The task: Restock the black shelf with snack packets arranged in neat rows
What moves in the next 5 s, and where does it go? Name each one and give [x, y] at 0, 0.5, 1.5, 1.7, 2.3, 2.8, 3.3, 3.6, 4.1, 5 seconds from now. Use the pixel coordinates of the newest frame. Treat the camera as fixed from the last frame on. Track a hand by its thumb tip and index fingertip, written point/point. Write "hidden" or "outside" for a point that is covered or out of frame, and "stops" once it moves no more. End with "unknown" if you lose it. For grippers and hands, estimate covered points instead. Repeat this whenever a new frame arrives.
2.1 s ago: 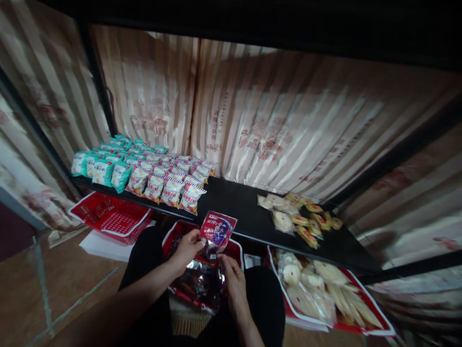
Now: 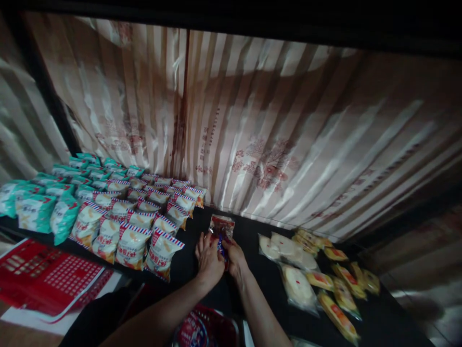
red and silver snack packet: [220, 236] [217, 215] [214, 215] stops
red and silver snack packet: hidden hidden hidden hidden hidden [173, 344] outside outside outside outside
left hand: [215, 257]/[219, 240] [217, 236]/[217, 223] [218, 238]/[217, 225] [216, 261]/[220, 245] unknown
right hand: [220, 240]/[223, 236] [217, 216]/[219, 215] [221, 223]/[220, 218] [221, 241]/[219, 235] outside outside/[199, 346] outside/[201, 344] outside outside outside

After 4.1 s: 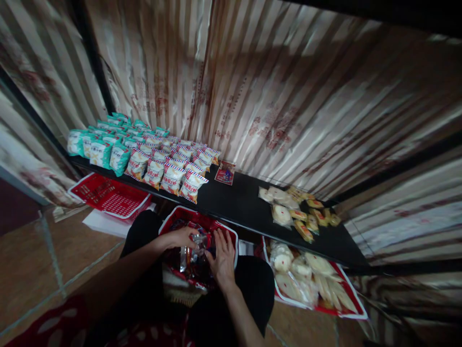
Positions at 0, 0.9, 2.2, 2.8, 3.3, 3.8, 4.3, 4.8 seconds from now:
red and silver snack packet: [195, 246] [225, 236] [222, 211] [234, 199] [226, 197] [223, 190] [224, 185] [223, 183]
left hand: [198, 250]/[200, 243] [220, 202]/[220, 204] [226, 187]/[223, 183] [236, 183]/[240, 182] [225, 191]/[228, 184] [220, 186]/[225, 180] [222, 183]/[225, 179] [222, 183]/[224, 177]
right hand: [209, 251]/[215, 232] [235, 223]/[234, 223] [234, 193]/[234, 192] [245, 181]/[236, 184] [235, 180]/[237, 179] [233, 177]/[236, 173] [227, 178]/[228, 173] [226, 177]/[228, 172]

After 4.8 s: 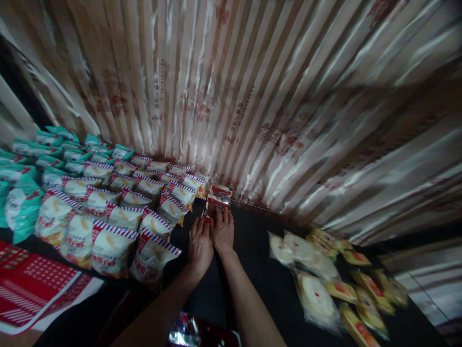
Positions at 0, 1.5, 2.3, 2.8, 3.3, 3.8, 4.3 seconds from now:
red and silver snack packet: hidden outside outside [214, 338] [213, 257] [213, 243] [212, 241]
right hand: [214, 220]/[217, 209] outside outside [223, 328]/[226, 301] [223, 242]/[222, 234] [220, 237]/[226, 228] [220, 236]/[224, 224]

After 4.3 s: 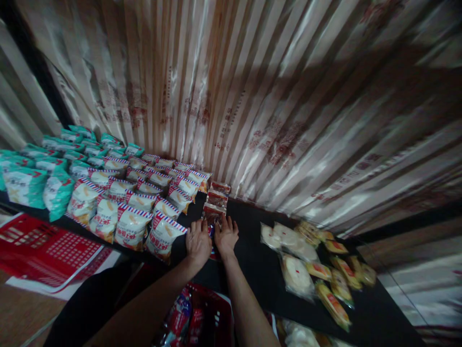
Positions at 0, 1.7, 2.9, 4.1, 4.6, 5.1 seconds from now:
red and silver snack packet: hidden [167, 329] outside [193, 338] [204, 288] [220, 274]
left hand: [206, 235]/[207, 221] outside outside [201, 318]/[198, 296] [202, 289]/[205, 265] [218, 305]/[226, 285]
right hand: [219, 224]/[223, 215] [188, 331]/[188, 316] outside [210, 336]/[217, 313] [218, 300]/[222, 283] [226, 278]/[219, 269]

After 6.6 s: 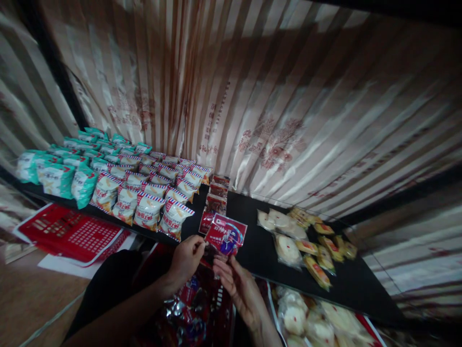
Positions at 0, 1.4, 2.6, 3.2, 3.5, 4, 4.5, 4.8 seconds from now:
red and silver snack packet: [222, 243] [212, 234] stops
red and silver snack packet: hidden hidden hidden hidden [190, 311] [212, 345] [223, 326] [234, 312]
left hand: [202, 243]/[205, 247] [205, 242]/[208, 235] unknown
right hand: [230, 255]/[219, 259] [221, 241]/[218, 237] [194, 313]/[193, 282] [202, 298]/[193, 282] [201, 296]/[200, 282] [221, 325]/[223, 309] [236, 313]/[235, 299] [246, 304]/[245, 294]

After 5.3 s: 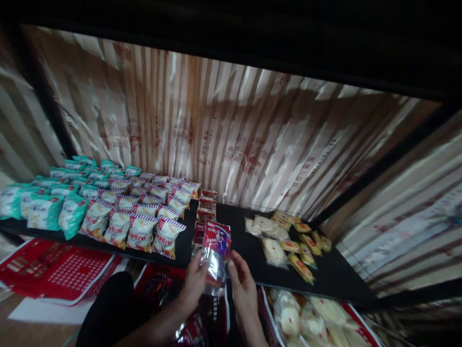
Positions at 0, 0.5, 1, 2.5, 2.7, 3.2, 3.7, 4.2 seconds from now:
red and silver snack packet: [215, 256] [217, 214] [209, 200] [205, 203] stops
red and silver snack packet: hidden hidden hidden hidden hidden [183, 329] outside [199, 314]
left hand: [209, 260]/[209, 250] [210, 225]/[208, 211] [209, 211]/[211, 206] [190, 308]/[200, 299] [176, 336]/[183, 324] unknown
right hand: [227, 262]/[229, 253] [221, 216]/[222, 218] [213, 201]/[213, 201] [199, 294]/[191, 286] [190, 330]/[185, 318] [189, 338]/[186, 331] [203, 329]/[198, 327] [221, 324]/[222, 314]

